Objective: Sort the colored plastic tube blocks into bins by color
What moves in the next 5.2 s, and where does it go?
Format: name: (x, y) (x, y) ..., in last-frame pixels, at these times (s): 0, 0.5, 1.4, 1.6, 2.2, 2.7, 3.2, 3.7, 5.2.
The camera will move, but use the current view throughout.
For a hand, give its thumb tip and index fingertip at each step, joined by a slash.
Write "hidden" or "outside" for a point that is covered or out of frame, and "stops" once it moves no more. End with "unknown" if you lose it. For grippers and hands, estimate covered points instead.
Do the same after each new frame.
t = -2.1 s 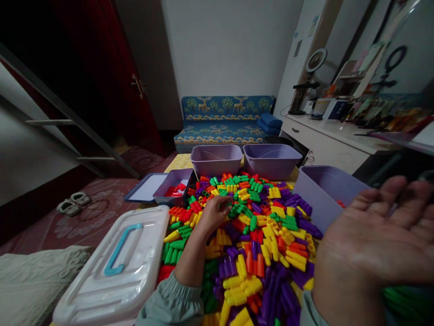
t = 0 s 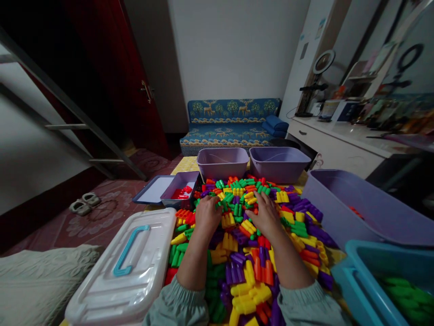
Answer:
bunch of yellow tube blocks: hidden hidden (255, 209) (250, 225) (242, 220) (243, 204) (241, 205) (243, 207) (247, 212)
left hand: (221, 206)/(220, 199) (234, 217)/(233, 198) (225, 220)/(227, 218) (226, 225)/(230, 222) (232, 215)/(233, 218) (235, 200)/(236, 202) (238, 200)/(238, 195) (240, 208)/(242, 199) (231, 221)/(233, 211)
right hand: (249, 210)/(254, 193) (243, 219)/(238, 197) (254, 215)/(254, 205) (255, 226)/(252, 221) (242, 225)/(239, 214) (242, 204)/(242, 203) (239, 209)/(239, 193) (239, 210)/(238, 195) (242, 215)/(243, 208)

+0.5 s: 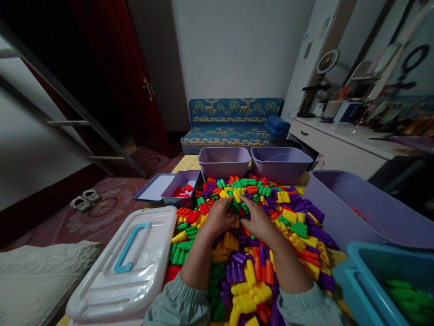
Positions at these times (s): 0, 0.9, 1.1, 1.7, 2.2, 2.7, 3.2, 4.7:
bunch of yellow tube blocks: hidden (257, 209) (251, 225) (243, 220) (244, 204) (242, 204) (245, 207) (248, 212)
left hand: (235, 217)/(234, 197) (226, 219)/(228, 217) (226, 224)/(231, 221) (233, 214)/(234, 217) (237, 200)/(238, 202) (240, 200)/(239, 194) (241, 207)/(244, 199) (232, 220)/(233, 211)
right hand: (244, 219)/(239, 197) (255, 215)/(255, 204) (256, 225)/(253, 220) (243, 224)/(240, 214) (244, 204)/(243, 202) (240, 208)/(241, 193) (240, 209)/(240, 195) (243, 214)/(244, 207)

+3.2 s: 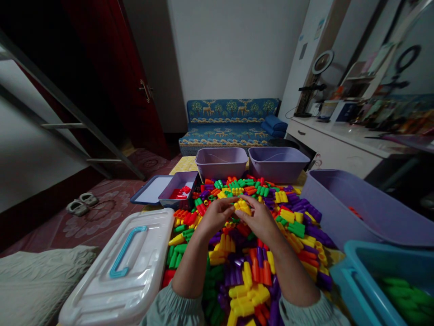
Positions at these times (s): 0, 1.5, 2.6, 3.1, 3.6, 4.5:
purple tube blocks: hidden hidden hidden (261, 212) (256, 208) (269, 150)
left hand: (238, 208)/(241, 199) (230, 221)/(231, 212) (228, 210)/(228, 210) (241, 227)/(242, 214) (240, 227)/(240, 211) (265, 145)/(260, 139)
right hand: (238, 210)/(237, 196) (241, 215)/(242, 208) (265, 208)/(269, 196) (258, 216)/(257, 207) (253, 205)/(250, 201) (269, 146)/(270, 147)

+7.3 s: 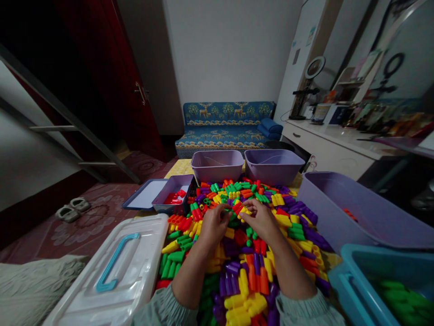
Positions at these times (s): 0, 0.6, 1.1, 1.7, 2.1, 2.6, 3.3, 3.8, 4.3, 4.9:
small red tube block: (238, 208) (240, 207) (240, 208) (242, 210) (241, 210) (242, 210) (241, 210) (241, 210) (240, 210) (250, 206)
right hand: (241, 214)/(242, 207) (241, 216)/(239, 200) (241, 218)/(240, 202) (242, 210)/(241, 209) (245, 207)/(241, 206) (246, 208)/(240, 206) (245, 208)/(240, 205) (244, 208)/(239, 205) (244, 208)/(239, 205) (252, 202)/(250, 198)

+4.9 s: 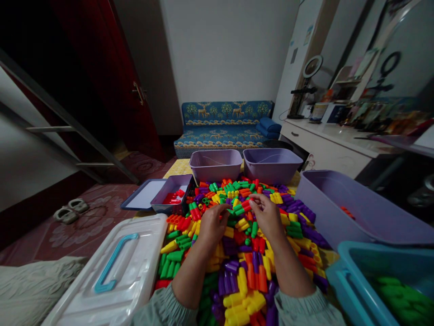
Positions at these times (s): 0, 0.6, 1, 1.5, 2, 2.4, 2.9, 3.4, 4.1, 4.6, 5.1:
small red tube block: (248, 205) (241, 205) (263, 206) hidden hidden hidden hidden hidden hidden hidden hidden
green triple tube block: hidden hidden hidden hidden (231, 219) (230, 216) (230, 219) (231, 208) (370, 197) hidden hidden
left hand: (228, 214)/(232, 208) (231, 211)/(233, 208) (218, 210)/(222, 204) (229, 223)/(236, 208) (230, 224)/(234, 215) (231, 219)/(235, 211) (231, 224)/(235, 216) (227, 205)/(227, 200) (220, 207)/(224, 203) stops
right hand: (250, 201)/(249, 198) (239, 205)/(238, 201) (262, 206)/(259, 203) (250, 212)/(248, 199) (254, 211)/(248, 207) (246, 203)/(243, 203) (244, 202)/(241, 203) (234, 206)/(234, 198) (368, 203)/(359, 187) unknown

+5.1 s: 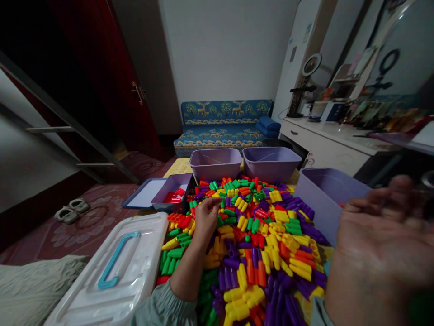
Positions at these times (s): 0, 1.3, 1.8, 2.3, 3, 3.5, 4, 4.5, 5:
orange-red tube blocks: hidden (239, 212) (259, 203) (259, 211) (243, 208) (240, 206) (238, 205) (237, 205) (233, 205)
yellow tube block: hidden hidden (220, 221) (222, 220) (230, 214) (230, 209) (229, 211) (229, 229) (229, 229)
left hand: (218, 203)/(222, 200) (215, 214)/(220, 198) (215, 209)/(219, 206) (224, 226)/(226, 216) (231, 212)/(232, 204) (232, 210)/(232, 201) (230, 210)/(232, 200) (230, 208)/(232, 200) (224, 208)/(226, 200)

